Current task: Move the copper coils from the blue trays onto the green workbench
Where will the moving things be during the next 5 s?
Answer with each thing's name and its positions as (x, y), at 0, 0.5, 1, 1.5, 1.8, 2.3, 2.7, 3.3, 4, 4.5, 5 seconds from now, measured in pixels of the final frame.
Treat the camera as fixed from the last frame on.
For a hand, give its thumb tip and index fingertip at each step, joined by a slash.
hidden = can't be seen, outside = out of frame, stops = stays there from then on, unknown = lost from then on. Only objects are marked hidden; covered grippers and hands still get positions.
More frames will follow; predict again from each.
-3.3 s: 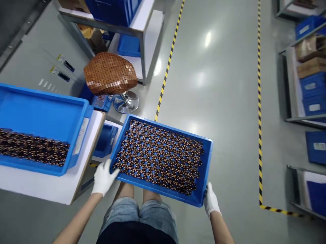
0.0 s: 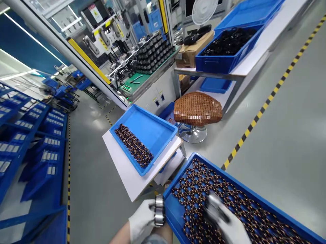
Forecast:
bunch of copper coils: (159, 211) (133, 143) (147, 140) (147, 135) (142, 132) (138, 138) (136, 138) hidden hidden hidden hidden
bunch of copper coils: (212, 209) (153, 147) (158, 145) (157, 145) (156, 144) (156, 144) (141, 126) (144, 135) hidden hidden hidden
left hand: (167, 217)/(166, 210) (133, 143)/(137, 142) (146, 144)/(150, 143) (147, 137)/(152, 137) (141, 134)/(147, 134) (134, 143)/(144, 142) (138, 145)/(143, 141) (134, 133)/(140, 131) (148, 168)/(154, 169) outside/(193, 240) outside/(197, 235)
right hand: (198, 197)/(195, 190) (155, 147)/(154, 148) (159, 144)/(158, 145) (158, 144)/(157, 146) (157, 143)/(156, 146) (158, 143)/(157, 146) (142, 127)/(141, 126) (141, 132)/(144, 133) (163, 190)/(160, 187) outside outside

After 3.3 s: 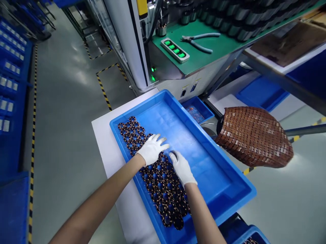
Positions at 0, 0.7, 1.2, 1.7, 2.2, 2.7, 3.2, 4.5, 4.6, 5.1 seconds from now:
left hand: (158, 150)/(166, 147) outside outside outside outside outside outside outside stops
right hand: (169, 152)/(169, 150) outside outside outside outside outside outside outside outside outside

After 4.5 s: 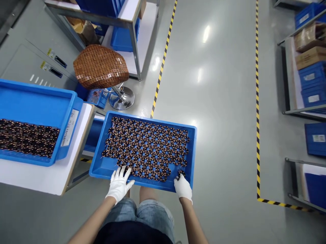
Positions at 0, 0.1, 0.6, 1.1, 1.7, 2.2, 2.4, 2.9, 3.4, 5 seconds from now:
bunch of copper coils: hidden hidden hidden hidden hidden hidden hidden (143, 167) (146, 167) (139, 176)
bunch of copper coils: hidden hidden hidden hidden hidden hidden hidden (164, 167) (162, 168) (168, 179)
left hand: (131, 179)/(130, 168) (131, 179)/(130, 168) (131, 179)/(130, 168) (131, 179)/(130, 168) (131, 179)/(129, 168) (131, 179)/(130, 168) (131, 179)/(130, 168) (148, 175)/(150, 164) (151, 171)/(151, 162) (143, 181)/(145, 171)
right hand: (177, 178)/(180, 174) (177, 177)/(179, 174) (174, 178)/(176, 171) (175, 178)/(175, 170) (174, 177)/(174, 169) (166, 172)/(165, 166) (159, 171)/(158, 163) (160, 171)/(160, 164) (157, 172)/(159, 164) (164, 182)/(161, 168)

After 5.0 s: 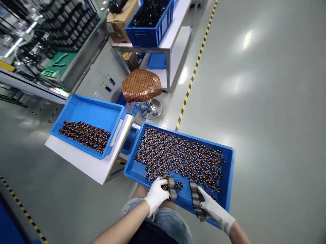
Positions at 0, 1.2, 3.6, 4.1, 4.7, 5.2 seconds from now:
bunch of copper coils: (169, 188) (100, 112) stops
bunch of copper coils: (198, 201) (111, 114) (114, 117) stops
bunch of copper coils: hidden hidden (65, 125) (81, 119) (76, 119) (72, 118)
bunch of copper coils: hidden hidden hidden (78, 123) (87, 108) (77, 114)
left hand: (172, 194)/(174, 185) (100, 111)/(103, 110) (60, 126)/(64, 125) (76, 121)/(83, 120) (69, 122)/(78, 116) (67, 120)/(73, 116)
right hand: (194, 202)/(189, 186) (106, 123)/(106, 118) unknown

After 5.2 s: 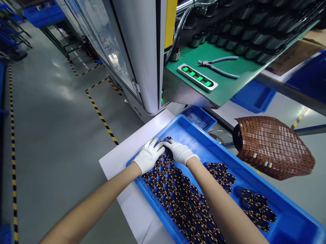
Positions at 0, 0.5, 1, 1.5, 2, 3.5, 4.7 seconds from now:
bunch of copper coils: (221, 176) (221, 176) (221, 176) (217, 175) (220, 201) hidden hidden
bunch of copper coils: (256, 209) (256, 209) (256, 209) (256, 209) (256, 209) (250, 202) (244, 193)
bunch of copper coils: (159, 147) (161, 146) (164, 151) (164, 155) (164, 155) hidden hidden
bunch of copper coils: (168, 144) (174, 149) (179, 170) hidden hidden hidden hidden
left hand: (157, 153)/(164, 148) (162, 152)/(165, 151) (173, 159)/(177, 154) (207, 175)/(208, 173) (217, 194)/(223, 186) outside (230, 219)/(238, 207)
right hand: (175, 152)/(161, 143) (182, 155)/(175, 138) (190, 183)/(179, 165) (223, 182)/(217, 170) (231, 211)/(216, 186) (272, 230)/(250, 205) (246, 197)/(241, 182)

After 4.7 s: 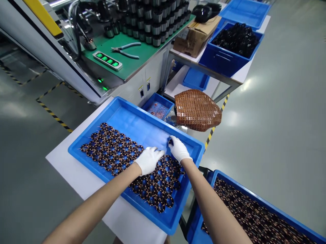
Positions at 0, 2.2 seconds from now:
left hand: (153, 160)/(163, 152) (174, 205)/(169, 198)
right hand: (169, 144)/(169, 137) (195, 185)/(192, 170)

